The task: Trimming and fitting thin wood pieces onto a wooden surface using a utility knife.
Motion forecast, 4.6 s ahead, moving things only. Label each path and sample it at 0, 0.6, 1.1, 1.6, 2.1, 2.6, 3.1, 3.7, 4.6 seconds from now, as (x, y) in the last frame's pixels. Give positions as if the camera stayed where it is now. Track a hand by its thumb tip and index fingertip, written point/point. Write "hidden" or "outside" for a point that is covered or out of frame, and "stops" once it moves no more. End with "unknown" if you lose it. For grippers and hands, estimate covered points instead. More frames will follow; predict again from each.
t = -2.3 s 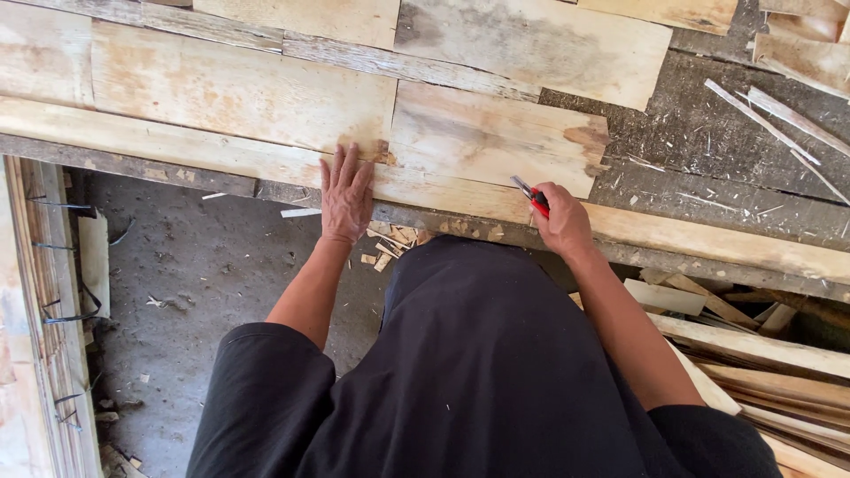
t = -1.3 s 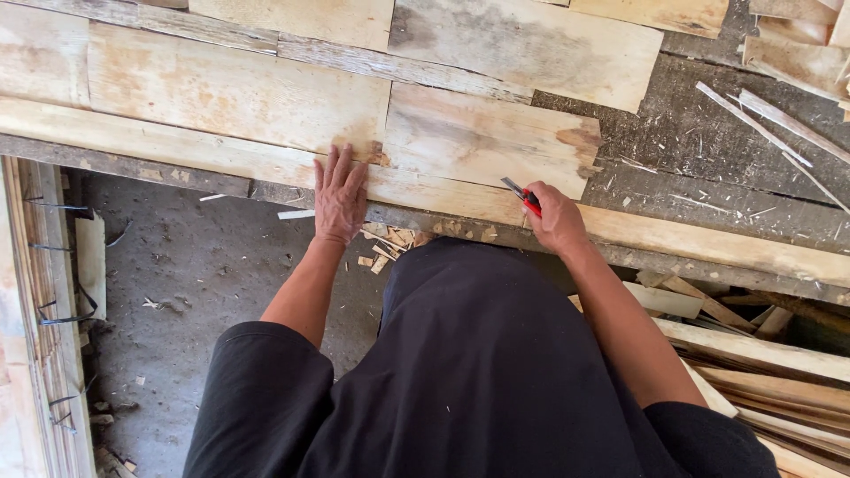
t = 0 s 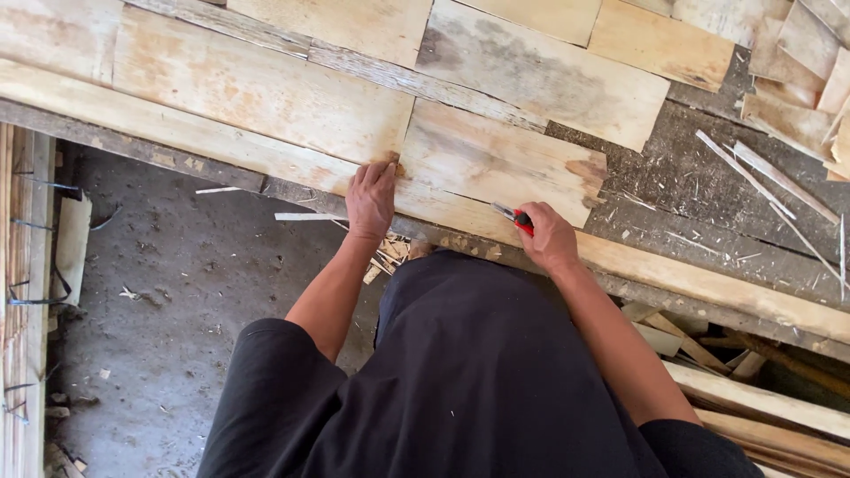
red utility knife: (522, 222) (491, 215) (437, 191) (431, 190) (517, 197) (673, 231) (618, 203) (614, 206) (616, 218)
left hand: (394, 181)/(394, 164) (395, 173)/(400, 162) (399, 162)/(410, 156) (399, 165)/(411, 159) (397, 167)/(409, 159) (402, 164)/(408, 157) (436, 175)/(434, 158) (566, 201)/(579, 168) (570, 179)/(576, 141)
right hand: (518, 226)/(521, 213) (483, 213)/(485, 215) (438, 189)/(434, 187) (435, 187)/(436, 185) (514, 198)/(517, 190) (661, 228)/(667, 226) (598, 200)/(612, 208) (605, 201)/(618, 198) (603, 222)/(622, 208)

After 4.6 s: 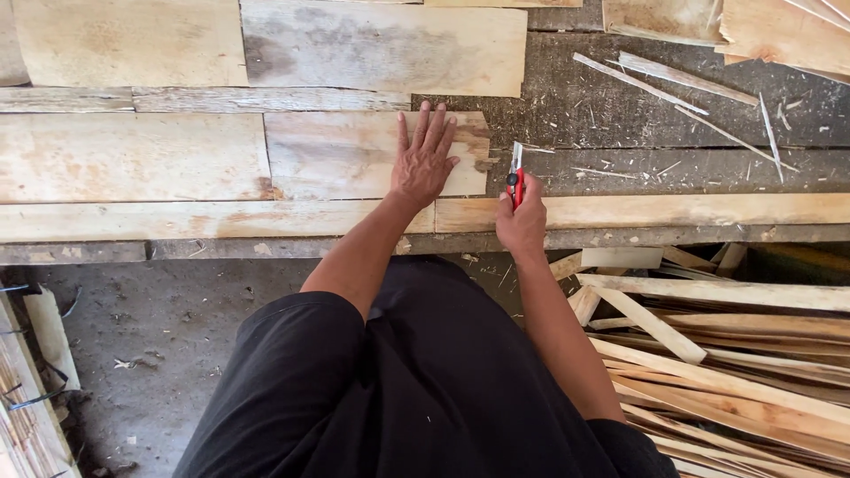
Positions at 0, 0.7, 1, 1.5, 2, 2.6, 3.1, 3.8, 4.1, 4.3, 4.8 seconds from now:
red utility knife: (517, 186) (511, 184) (510, 186) (484, 169) (477, 151) (473, 151) (471, 147) (488, 160) (505, 148) (504, 137) (482, 137)
left hand: (458, 158)/(451, 117) (458, 157)/(451, 117) (456, 157)/(447, 116) (446, 158)/(462, 132) stops
right hand: (505, 194)/(521, 173) (501, 194)/(517, 171) (500, 198)/(517, 174) (481, 190)/(496, 147) (473, 168)/(486, 127) (472, 171)/(481, 128) (471, 172)/(479, 127) (484, 180)/(500, 139) (477, 169)/(485, 147) (478, 163)/(486, 151) (475, 166)/(481, 131)

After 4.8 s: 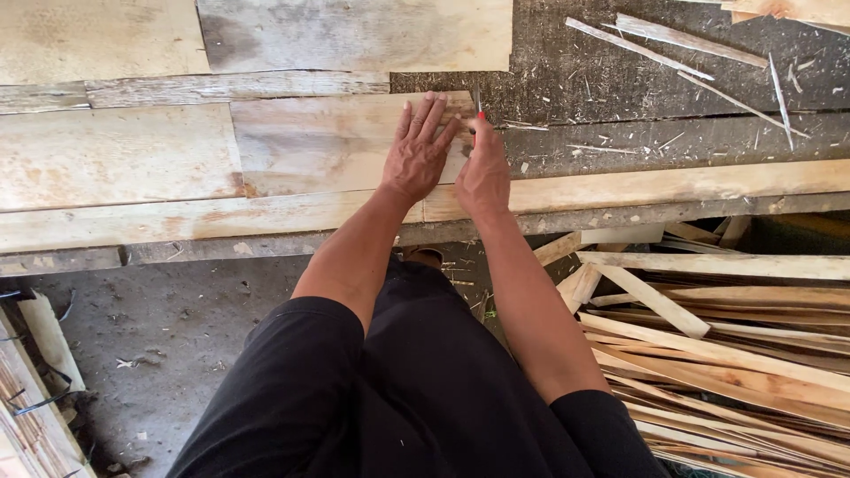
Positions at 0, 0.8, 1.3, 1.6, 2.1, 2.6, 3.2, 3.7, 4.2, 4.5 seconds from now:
red utility knife: (479, 125) (472, 140) (471, 157) (472, 177) (473, 203) (479, 210) (473, 138) (472, 135) (473, 151) (470, 162)
right hand: (473, 155)/(478, 119) (467, 171)/(479, 117) (466, 188)/(478, 136) (464, 211)/(479, 155) (472, 229)/(478, 183) (478, 227)/(487, 183) (473, 155)/(482, 110) (471, 155)/(481, 108) (475, 173)/(480, 129) (473, 183)/(479, 140)

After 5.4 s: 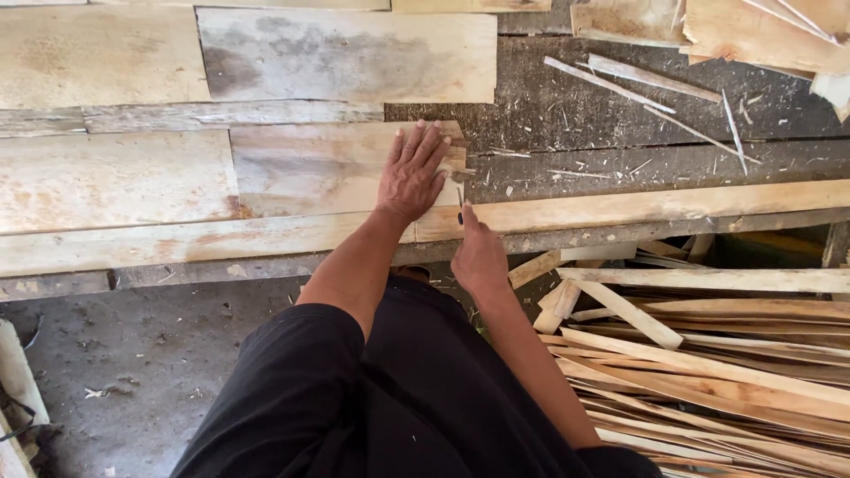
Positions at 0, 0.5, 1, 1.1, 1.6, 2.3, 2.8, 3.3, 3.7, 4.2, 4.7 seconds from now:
red utility knife: (464, 223) (464, 238) (474, 221) (473, 197) (463, 175) (464, 185) (460, 158) (459, 166) (459, 182) (488, 140) (463, 124)
right hand: (465, 241)/(469, 202) (465, 258)/(469, 219) (476, 238)/(480, 197) (475, 215)/(482, 172) (464, 192)/(472, 152) (468, 213)/(468, 163) (461, 179)/(469, 135) (458, 185)/(464, 141) (456, 203)/(464, 159) (470, 168)/(468, 144) (455, 143)/(460, 143)

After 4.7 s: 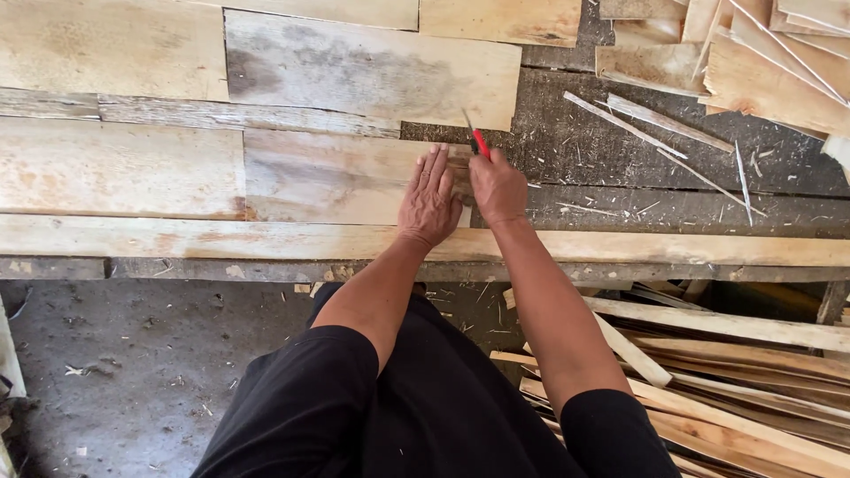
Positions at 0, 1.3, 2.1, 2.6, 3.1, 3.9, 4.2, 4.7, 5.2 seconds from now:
red utility knife: (481, 146) (473, 186) (495, 214) (476, 205) (471, 206) (471, 217) (470, 228) (470, 238) (467, 251)
left hand: (458, 195)/(450, 162) (456, 195)/(459, 162) (455, 194)/(459, 161) (458, 193)/(464, 168) stops
right hand: (471, 164)/(476, 165) (466, 214)/(485, 167) (481, 230)/(497, 184) (473, 223)/(485, 184) (467, 229)/(480, 187) (469, 239)/(480, 199) (468, 248)/(478, 207) (468, 265)/(478, 223) (466, 274)/(475, 235)

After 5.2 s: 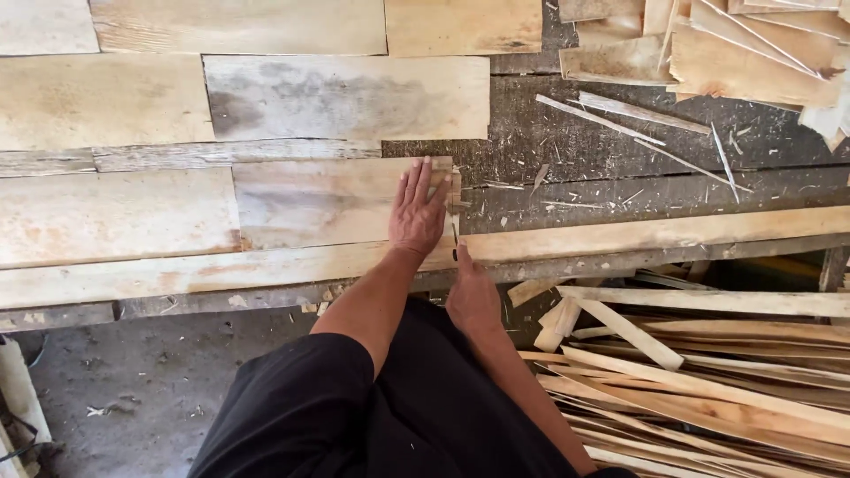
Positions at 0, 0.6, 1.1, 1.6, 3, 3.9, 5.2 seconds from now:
red utility knife: (458, 259) (461, 267) (464, 272) (471, 269) (570, 226) stops
thin wood sheet with a brown patch at one end: (348, 203) (348, 203) (348, 203) (348, 203) (360, 205) (367, 220) (389, 229)
left hand: (443, 201)/(448, 175) (442, 203)/(447, 174) (445, 201)/(448, 174) (444, 201)/(449, 173) (285, 235)/(253, 222) (259, 240)/(254, 227) (270, 255)/(261, 240)
right hand: (460, 281)/(464, 243) (465, 287)/(466, 247) (471, 285)/(468, 250) (477, 285)/(473, 252) (467, 198)/(480, 189) (506, 184)/(494, 189) (526, 181)/(515, 191)

